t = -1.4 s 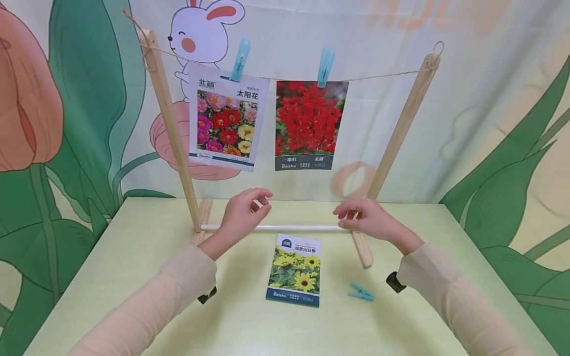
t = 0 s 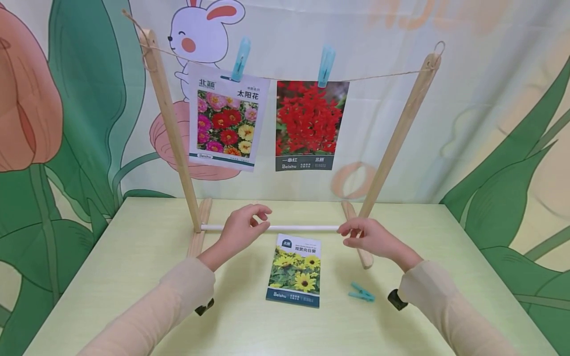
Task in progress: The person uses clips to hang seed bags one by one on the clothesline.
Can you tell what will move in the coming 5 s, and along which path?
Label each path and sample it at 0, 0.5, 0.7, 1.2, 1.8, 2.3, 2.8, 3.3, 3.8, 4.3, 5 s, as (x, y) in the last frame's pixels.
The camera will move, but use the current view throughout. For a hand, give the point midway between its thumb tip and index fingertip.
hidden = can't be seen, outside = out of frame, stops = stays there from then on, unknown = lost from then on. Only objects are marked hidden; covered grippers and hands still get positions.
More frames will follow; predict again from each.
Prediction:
left hand: (267, 213) (265, 218) (265, 221) (265, 225) (265, 230) (266, 235) (267, 240) (266, 244) (267, 246) (268, 249) (269, 256)
right hand: (328, 232) (328, 238) (329, 240) (331, 246) (332, 250) (333, 251) (333, 254) (334, 259) (336, 262) (337, 266) (337, 272)

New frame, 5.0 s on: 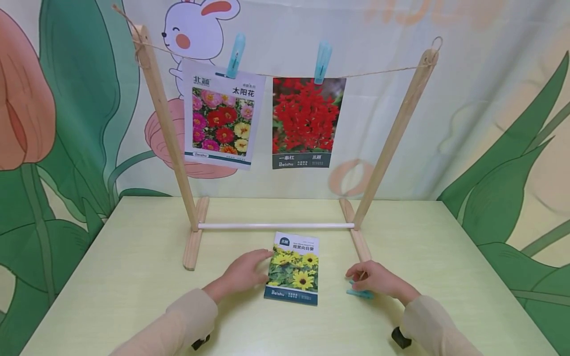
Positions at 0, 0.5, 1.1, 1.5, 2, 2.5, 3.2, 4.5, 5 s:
yellow sunflower seed bag: (293, 268) (293, 268) (293, 268) (292, 268) (289, 269) (285, 275) (283, 280) stops
light blue clothespin: (359, 291) (358, 292) (357, 296) (358, 298) (359, 301) (359, 304) (360, 308) stops
left hand: (267, 255) (269, 258) (273, 263) (274, 264) (272, 267) (269, 272) (267, 277) (267, 247) (266, 242)
right hand: (335, 270) (336, 271) (337, 273) (337, 274) (338, 276) (340, 278) stops

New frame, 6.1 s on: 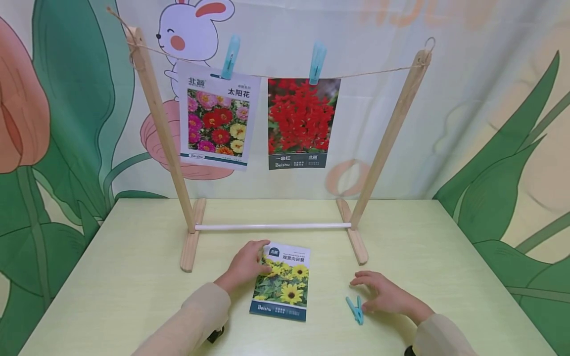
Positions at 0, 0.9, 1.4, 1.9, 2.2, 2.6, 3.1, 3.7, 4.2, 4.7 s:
yellow sunflower seed bag: (281, 282) (281, 284) (280, 291) stops
right hand: (342, 283) (341, 285) (341, 285) (341, 285) (339, 287) (337, 290) stops

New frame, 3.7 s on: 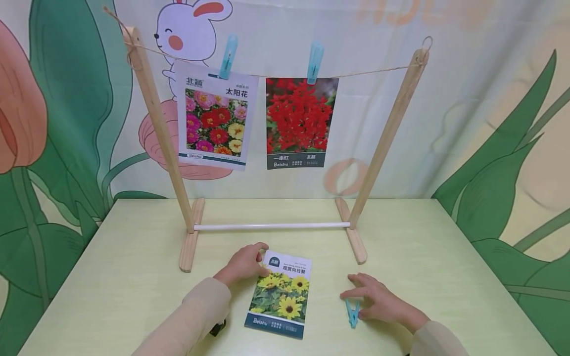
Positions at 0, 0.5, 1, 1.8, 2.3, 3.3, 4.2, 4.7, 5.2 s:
yellow sunflower seed bag: (280, 294) (279, 294) (279, 295) (279, 294) (278, 294) (278, 293) (282, 289) (285, 286) (288, 281)
light blue clothespin: (353, 312) (347, 315) (345, 312) (343, 304) (344, 299) (343, 294) (346, 283) (346, 278) (346, 271)
left hand: (265, 251) (265, 251) (265, 251) (265, 251) (264, 250) (263, 248) (264, 244) (266, 241) (267, 237)
right hand: (336, 292) (335, 294) (336, 293) (334, 285) (334, 280) (333, 272) (333, 262) (333, 259) (333, 256)

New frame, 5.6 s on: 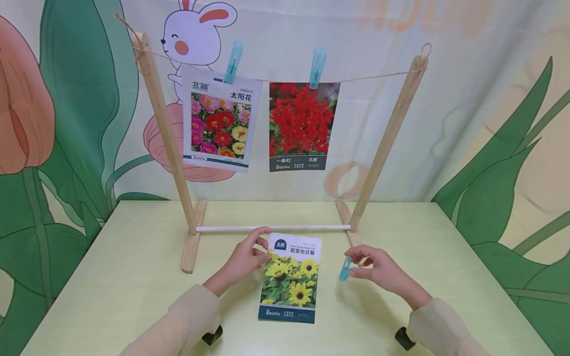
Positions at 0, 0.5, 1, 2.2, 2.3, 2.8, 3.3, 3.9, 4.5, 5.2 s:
yellow sunflower seed bag: (290, 277) (292, 272) (294, 269) (296, 260) (297, 260) (300, 257) (302, 253) (304, 247) (306, 244) (310, 237)
light blue clothespin: (346, 268) (344, 262) (344, 254) (346, 245) (346, 244) (348, 240) (350, 235) (351, 232) (352, 229) (355, 223)
left hand: (268, 236) (268, 233) (269, 230) (272, 222) (272, 221) (274, 219) (275, 219) (274, 210) (276, 205) (280, 199)
right hand: (332, 254) (332, 249) (332, 241) (334, 233) (334, 232) (336, 228) (337, 224) (338, 221) (339, 219) (342, 214)

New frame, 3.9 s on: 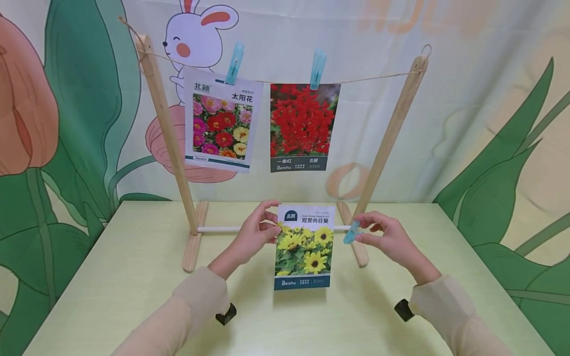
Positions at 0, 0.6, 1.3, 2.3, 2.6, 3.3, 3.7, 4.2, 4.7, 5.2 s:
yellow sunflower seed bag: (305, 247) (306, 245) (311, 238) (316, 229) (317, 227) (318, 223) (318, 222) (319, 219) (320, 216) (320, 214)
light blue clothespin: (352, 232) (353, 230) (356, 223) (358, 212) (360, 210) (361, 204) (361, 201) (362, 197) (363, 194) (365, 192)
left hand: (275, 211) (277, 205) (281, 200) (284, 194) (285, 193) (285, 193) (285, 192) (286, 190) stops
right hand: (339, 221) (340, 220) (343, 214) (347, 203) (347, 202) (349, 197) (349, 193) (350, 190) (352, 188) (353, 186)

